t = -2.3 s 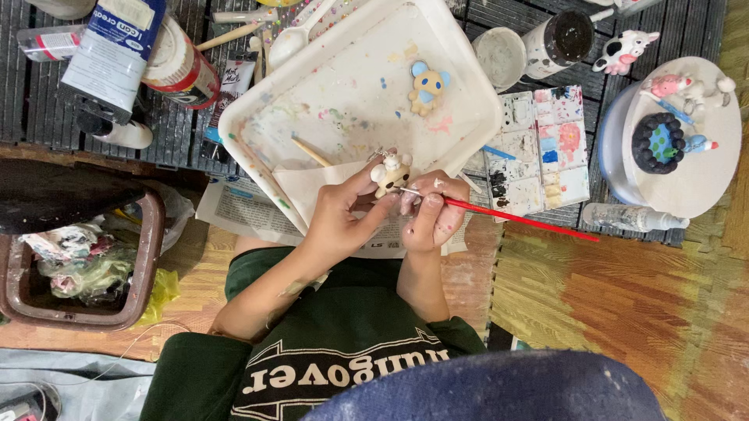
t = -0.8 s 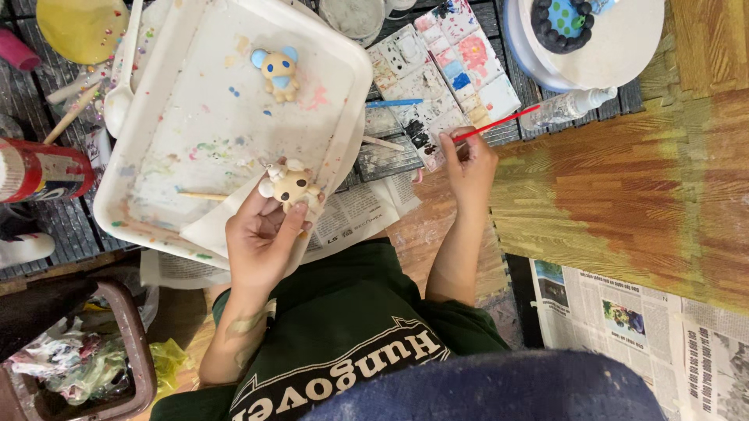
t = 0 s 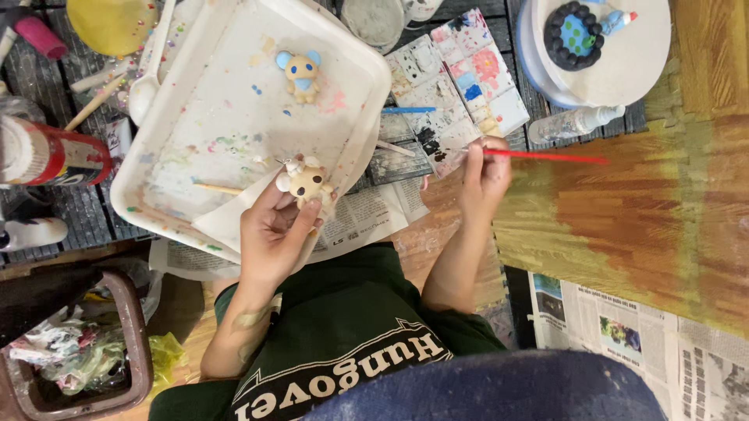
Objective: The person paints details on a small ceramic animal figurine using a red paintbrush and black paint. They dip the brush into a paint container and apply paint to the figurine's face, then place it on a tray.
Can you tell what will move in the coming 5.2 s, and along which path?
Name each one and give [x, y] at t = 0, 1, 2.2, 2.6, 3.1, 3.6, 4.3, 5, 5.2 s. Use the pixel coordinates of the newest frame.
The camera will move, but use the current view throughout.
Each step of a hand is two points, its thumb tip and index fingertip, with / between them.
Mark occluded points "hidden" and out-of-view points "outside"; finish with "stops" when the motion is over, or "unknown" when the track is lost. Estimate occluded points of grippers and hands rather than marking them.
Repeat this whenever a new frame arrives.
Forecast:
red paintbrush: [527, 154] [400, 173] [402, 176] [402, 176] [405, 176] stops
left hand: [314, 203]/[305, 166] [305, 213]/[284, 169] stops
right hand: [475, 145]/[475, 146] [328, 188]/[327, 182] [325, 189]/[326, 182] [325, 190]/[326, 183] [328, 188]/[328, 181] [329, 187]/[331, 178] [335, 185]/[333, 176] stops

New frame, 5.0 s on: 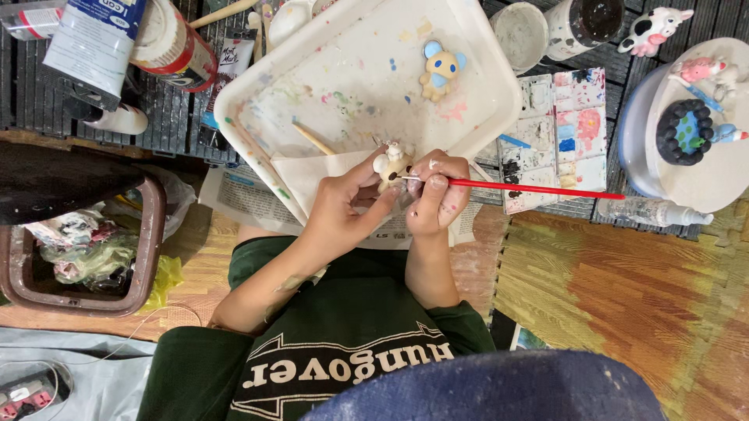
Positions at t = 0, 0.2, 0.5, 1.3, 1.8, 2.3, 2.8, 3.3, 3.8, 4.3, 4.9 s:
red paintbrush: [513, 187] [513, 189] [513, 192] [514, 194] [517, 192] [493, 209] stops
left hand: [396, 193]/[389, 142] [396, 194]/[389, 142] [395, 195]/[390, 143] [397, 196]/[391, 144] [396, 196]/[390, 144] [364, 184]/[382, 138] stops
right hand: [438, 177]/[431, 168] [438, 177]/[431, 168] [437, 176]/[432, 165] [438, 176]/[434, 166] [449, 178]/[443, 167] [453, 185]/[457, 170] [428, 189]/[431, 178] [428, 185]/[429, 174] stops

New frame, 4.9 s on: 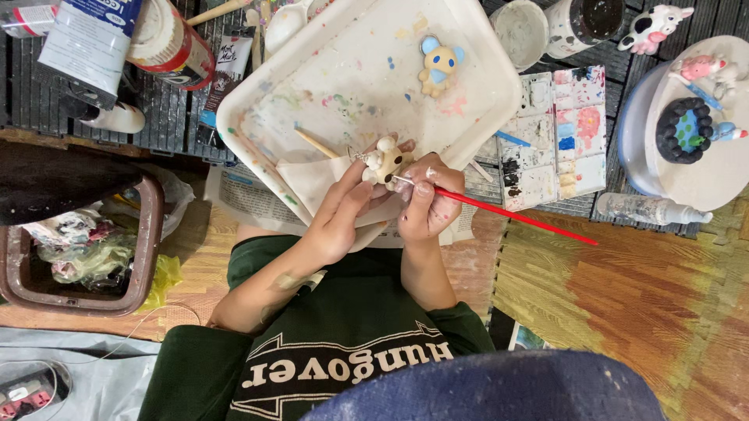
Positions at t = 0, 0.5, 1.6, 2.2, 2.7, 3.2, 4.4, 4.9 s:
cream animal figurine with white ears: [384, 163] [382, 162] [384, 161] [385, 162] [385, 162] [381, 167] [324, 108] [328, 110]
red paintbrush: [494, 209] [497, 201] [500, 202] [496, 207] [495, 208] [509, 184] [451, 189] [453, 185]
white paint-stained tray: [369, 99] [369, 99] [369, 99] [369, 99] [369, 99] [363, 98] [358, 93] [356, 92]
left hand: [365, 185]/[382, 148] [364, 184]/[379, 147] [364, 183]/[381, 144] [366, 185]/[381, 148] [366, 184]/[382, 146] [351, 171]/[375, 149] [335, 136]/[340, 103] [336, 138]/[343, 106]
right hand: [422, 184]/[427, 174] [426, 185]/[429, 173] [428, 187]/[428, 173] [422, 188]/[425, 172] [424, 186]/[427, 172] [467, 182]/[458, 172] [412, 147]/[415, 139] [411, 147]/[414, 139]

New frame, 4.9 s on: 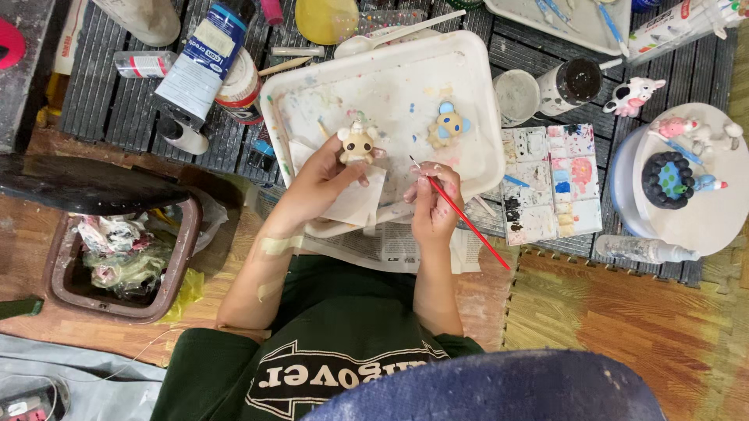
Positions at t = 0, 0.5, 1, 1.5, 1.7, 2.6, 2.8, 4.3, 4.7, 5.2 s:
cream animal figurine with white ears: [357, 145] [361, 141] [400, 189] [407, 193] stops
red paintbrush: [460, 213] [479, 204] [502, 227] [498, 250] [494, 253] [495, 248] [489, 260] stops
left hand: [362, 168]/[370, 142] [364, 169]/[368, 138] [402, 214]/[408, 176] [406, 218]/[416, 182] [407, 220]/[414, 181] [398, 213]/[407, 176] stops
right hand: [424, 179]/[427, 172] [431, 181]/[437, 180] [446, 216]/[451, 212] [437, 219]/[447, 211] [438, 221]/[445, 211] [454, 219]/[462, 215] [438, 228]/[456, 220] [433, 220]/[458, 212] [434, 221]/[454, 216] [432, 221]/[452, 216]

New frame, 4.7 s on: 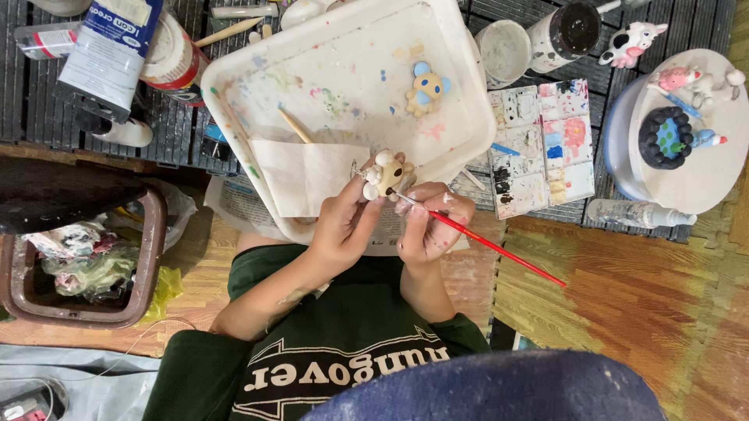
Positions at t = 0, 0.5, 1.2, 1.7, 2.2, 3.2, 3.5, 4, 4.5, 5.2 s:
cream animal figurine with white ears: [387, 175] [387, 176] [387, 176] [383, 174] [351, 153] [351, 144] [356, 144] [360, 143] [359, 144] [381, 164]
red paintbrush: [479, 239] [479, 240] [480, 240] [485, 216] [483, 193] [572, 223] [563, 209] [568, 202] [564, 202] [465, 232]
left hand: [380, 199]/[379, 156] [379, 199]/[380, 157] [378, 202]/[378, 160] [376, 195]/[388, 167] [332, 161]/[346, 128] [347, 167]/[350, 124] [353, 166]/[357, 124] [355, 164]/[362, 127] [355, 165]/[362, 130] [375, 188]/[373, 147]
right hand: [417, 204]/[438, 198] [414, 204]/[435, 198] [414, 204]/[434, 198] [440, 200]/[459, 189] [440, 165]/[447, 160] [546, 203]/[549, 207] [530, 190]/[534, 193] [534, 184]/[535, 194] [532, 189]/[536, 197] [419, 208]/[428, 195]

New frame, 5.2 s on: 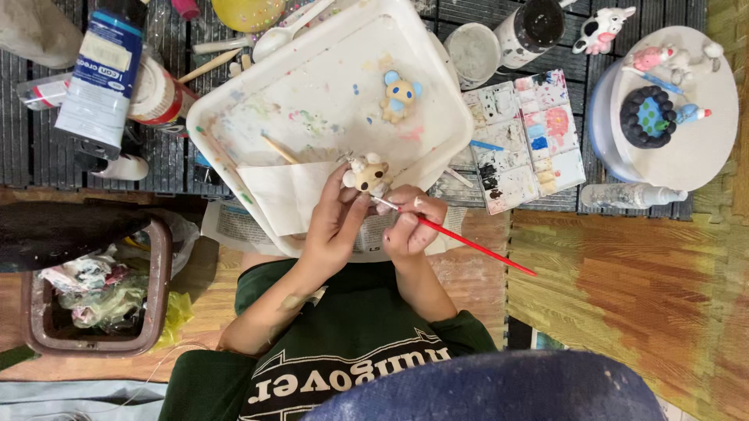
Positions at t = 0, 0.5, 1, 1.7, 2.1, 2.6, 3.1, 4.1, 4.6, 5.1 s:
red paintbrush: [454, 235] [450, 236] [453, 238] [454, 237] [453, 236] [454, 235] [454, 236] [457, 223] stops

